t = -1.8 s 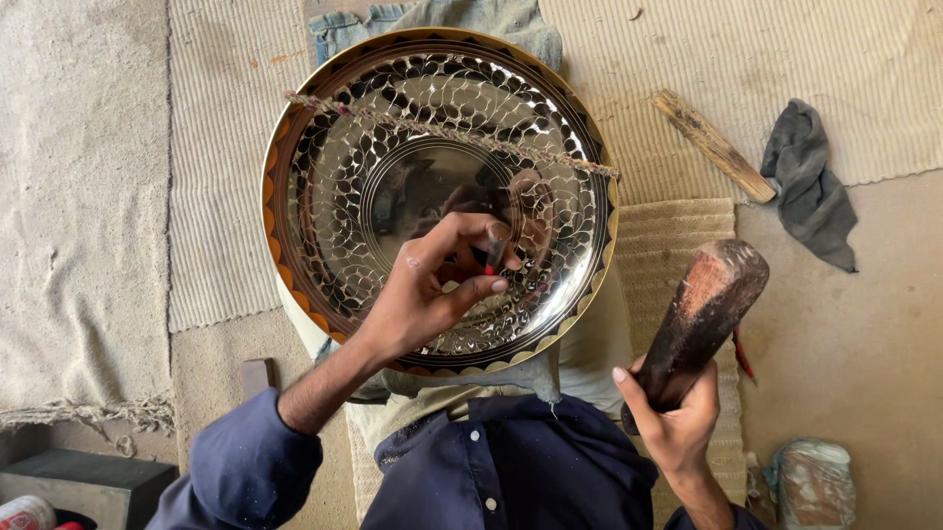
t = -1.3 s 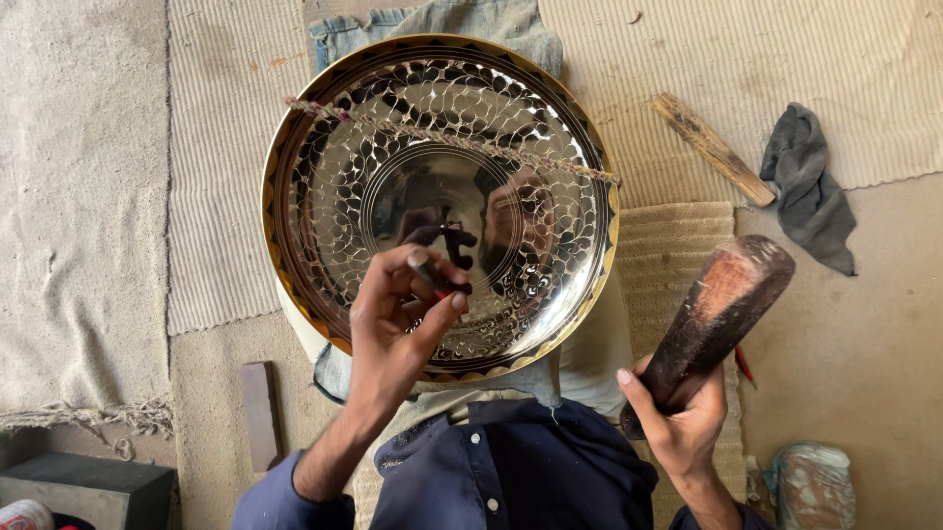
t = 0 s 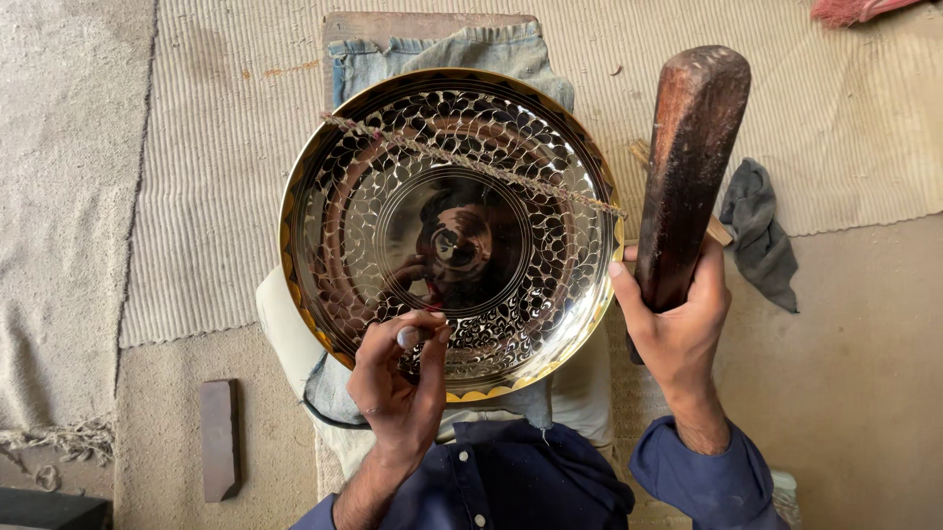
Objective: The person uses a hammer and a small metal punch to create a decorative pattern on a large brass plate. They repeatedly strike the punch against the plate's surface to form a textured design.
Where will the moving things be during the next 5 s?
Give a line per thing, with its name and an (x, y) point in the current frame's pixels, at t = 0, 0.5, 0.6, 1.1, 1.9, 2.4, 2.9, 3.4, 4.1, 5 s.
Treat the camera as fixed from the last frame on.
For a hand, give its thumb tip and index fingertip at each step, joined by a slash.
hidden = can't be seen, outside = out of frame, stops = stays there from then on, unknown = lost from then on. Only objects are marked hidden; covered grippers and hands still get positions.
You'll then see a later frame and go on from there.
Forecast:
dark wooden mallet: (685, 184) (663, 190) (652, 231) (667, 237) (675, 369) (664, 332) (563, 336) (605, 310) (575, 320) (570, 299)
small metal punch with red band: (413, 339) (403, 343) (374, 326) (418, 308) (422, 301) (433, 311) (440, 317) stops
large patterned brass plate: (451, 234) (452, 237) (449, 237) (474, 235) stops
left hand: (438, 334)/(411, 315) (427, 321)/(401, 317) (387, 313)/(368, 304) (436, 318)/(421, 294) (433, 331)/(427, 273) (434, 334)/(435, 286) (437, 339)/(448, 294) (440, 333)/(442, 291) (443, 329)/(442, 288) (445, 330)/(451, 289)
right hand: (619, 265)/(662, 236) (614, 277)/(647, 257) (598, 307)/(627, 294) (604, 313)/(646, 293) (592, 380)/(608, 372) (626, 393)/(684, 334) (616, 397)/(596, 332) (634, 361)/(647, 294) (625, 345)/(581, 296) (616, 353)/(603, 274)

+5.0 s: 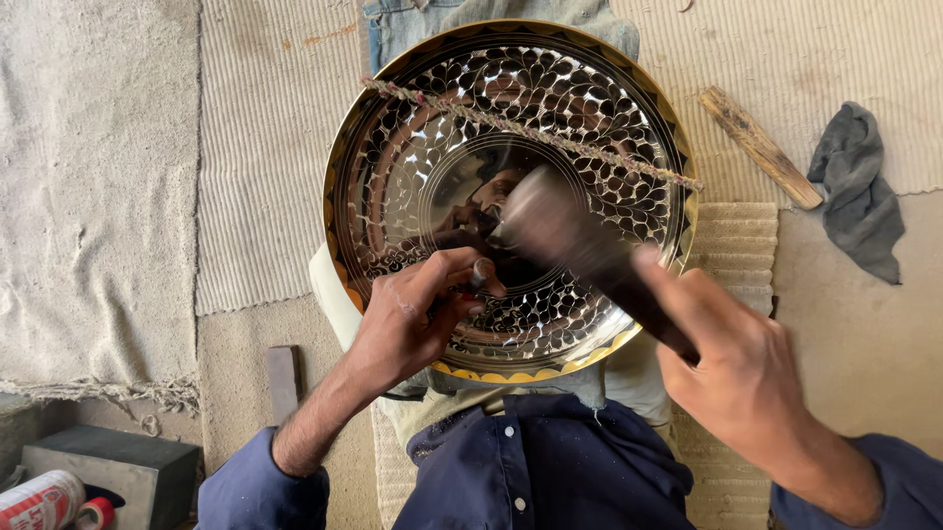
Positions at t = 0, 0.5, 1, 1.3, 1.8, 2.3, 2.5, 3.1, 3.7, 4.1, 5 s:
dark wooden mallet: (611, 269) (610, 278) (642, 293) (716, 314) (815, 283) (624, 283) (819, 253) (635, 284) (626, 273) (629, 272) (716, 329)
small metal punch with red band: (474, 283) (477, 281) (447, 254) (489, 263) (495, 270) (496, 267) (504, 269) (499, 274) (504, 274) (504, 274) (523, 249)
left hand: (476, 301)/(481, 259) (473, 298)/(482, 259) (459, 273)/(453, 240) (496, 285)/(493, 245) (497, 291)/(506, 257) (500, 287)/(502, 251) (501, 291)/(509, 257) (502, 288)/(509, 256) (503, 286)/(516, 259) (499, 289)/(519, 253) (530, 278)/(526, 233)
right hand: (663, 327)/(650, 242) (656, 331)/(653, 248) (666, 339)/(706, 280) (634, 342)/(670, 315) (683, 330)/(782, 284) (667, 321)/(668, 259) (696, 313)/(747, 270) (696, 304)/(643, 256) (682, 302)/(664, 239) (680, 307)/(659, 236) (634, 335)/(658, 325)

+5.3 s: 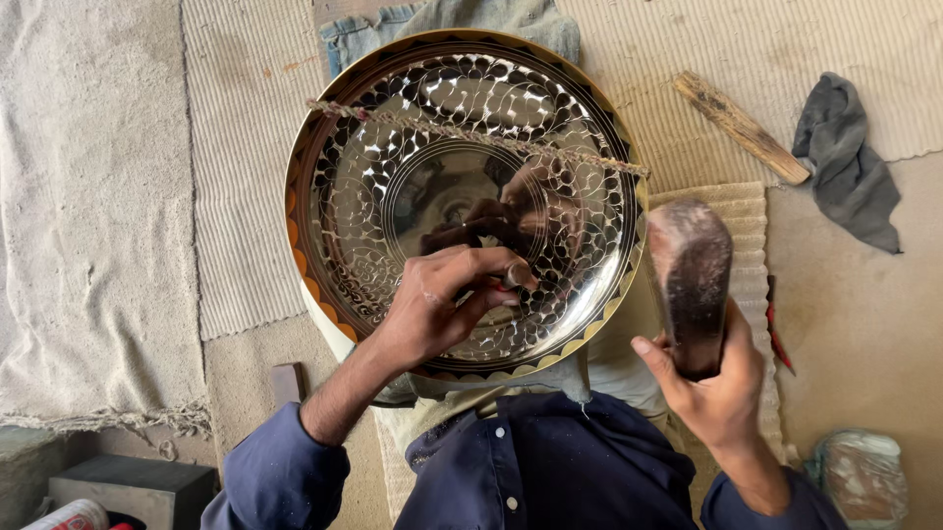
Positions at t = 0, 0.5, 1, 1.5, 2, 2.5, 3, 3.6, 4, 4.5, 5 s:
dark wooden mallet: (693, 290) (602, 281) (617, 262) (615, 275) (631, 251) (622, 271) (632, 269) (606, 279) (602, 281) (629, 245) (622, 277)
small metal punch with red band: (510, 278) (506, 286) (514, 278) (503, 285) (511, 280) (504, 277) (491, 277) (492, 291) stops
right hand: (647, 344)/(705, 291) (667, 320)/(681, 288) (668, 299)/(663, 236) (668, 301)/(676, 227) (690, 301)/(665, 234) (699, 294)/(663, 236) (708, 288)/(667, 234) (664, 294)/(631, 243) (671, 297)/(632, 248) (668, 303)/(651, 238) (687, 292)/(639, 242)

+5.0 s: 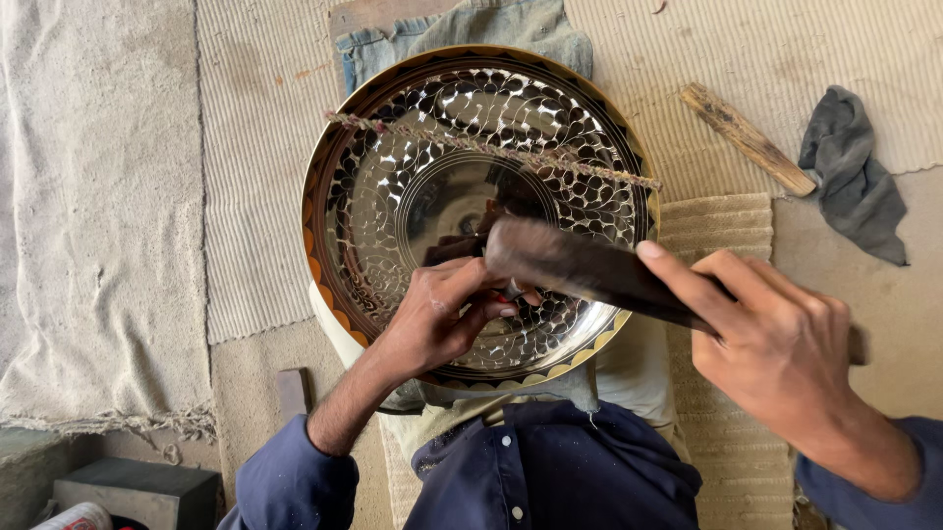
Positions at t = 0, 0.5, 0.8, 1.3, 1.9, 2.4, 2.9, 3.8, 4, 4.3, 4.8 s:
dark wooden mallet: (631, 281) (623, 280) (666, 247) (626, 273) (612, 267) (611, 269) (590, 237) (608, 263) (602, 262) (619, 268) (618, 269)
small metal punch with red band: (508, 293) (509, 290) (508, 280) (476, 279) (479, 291) (478, 288) (479, 281) (479, 289) (473, 287) (472, 291) (478, 295)
left hand: (507, 306)/(525, 279) (505, 304)/(513, 283) (507, 295)/(517, 262) (490, 299)/(479, 261) (490, 301)/(473, 264) (487, 298)/(477, 265) (488, 300)/(481, 267) (488, 301)/(484, 275) (486, 299)/(477, 269) (487, 300)/(471, 279) (487, 308)/(477, 284)
right hand: (696, 297)/(648, 247) (690, 302)/(674, 235) (698, 294)/(708, 229) (697, 299)/(657, 242) (692, 269)/(663, 233) (666, 280)/(613, 239) (666, 278)/(630, 217) (673, 268)/(609, 234) (671, 269)/(608, 226) (672, 271)/(623, 225) (651, 285)/(640, 219)

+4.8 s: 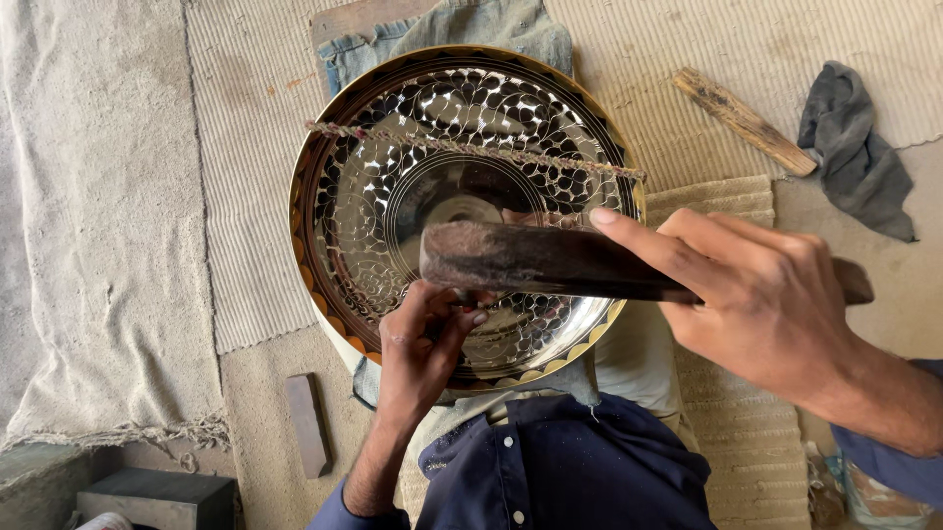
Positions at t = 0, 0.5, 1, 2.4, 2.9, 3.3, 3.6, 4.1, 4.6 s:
dark wooden mallet: (604, 265) (574, 240) (589, 261) (599, 212) (626, 274) (763, 344) (802, 439) (650, 390) (640, 367)
small metal punch with red band: (467, 297) (467, 287) (468, 291) (465, 288) (447, 289) (517, 340) (531, 359) (536, 354) (537, 350)
left hand: (478, 310)/(465, 287) (476, 309)/(471, 278) (477, 311)/(473, 278) (476, 307)/(471, 280) (461, 307)/(445, 271) (514, 350)/(546, 325) (509, 367)/(557, 352) (509, 366)/(565, 343) (506, 350)/(560, 333)
right hand: (641, 279)/(621, 214) (640, 282)/(604, 217) (654, 277)/(595, 233) (659, 269)/(635, 201) (668, 327)/(679, 253) (666, 392)/(697, 366) (679, 441)/(804, 416) (657, 421)/(692, 403) (672, 410)/(700, 372)

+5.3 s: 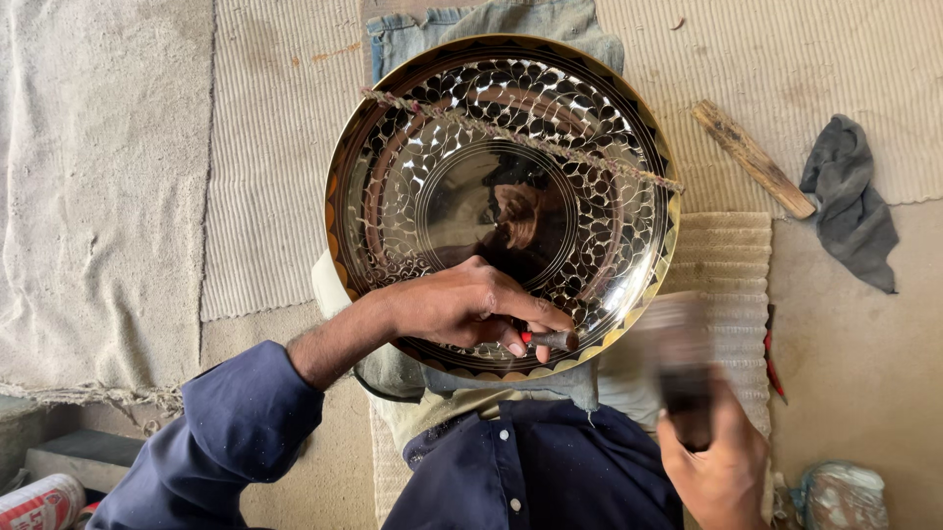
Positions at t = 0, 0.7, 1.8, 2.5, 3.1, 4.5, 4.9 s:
dark wooden mallet: (682, 371) (693, 378) (719, 376) (684, 355) (679, 350) (655, 359) (699, 358)
small metal punch with red band: (548, 340) (547, 342) (547, 339) (547, 325) (548, 324) (537, 324) (475, 295)
left hand: (520, 339)/(576, 328) (513, 341)/(581, 332) (528, 352)/(573, 326) (532, 349)/(570, 308) (534, 344)/(570, 309) (521, 333)/(564, 314) (489, 323)/(473, 267)
right hand: (665, 415)/(716, 361) (669, 414)/(703, 371) (672, 410)/(762, 391) (670, 397)/(702, 346) (676, 392)/(707, 330) (659, 394)/(688, 343) (636, 382)/(661, 377)

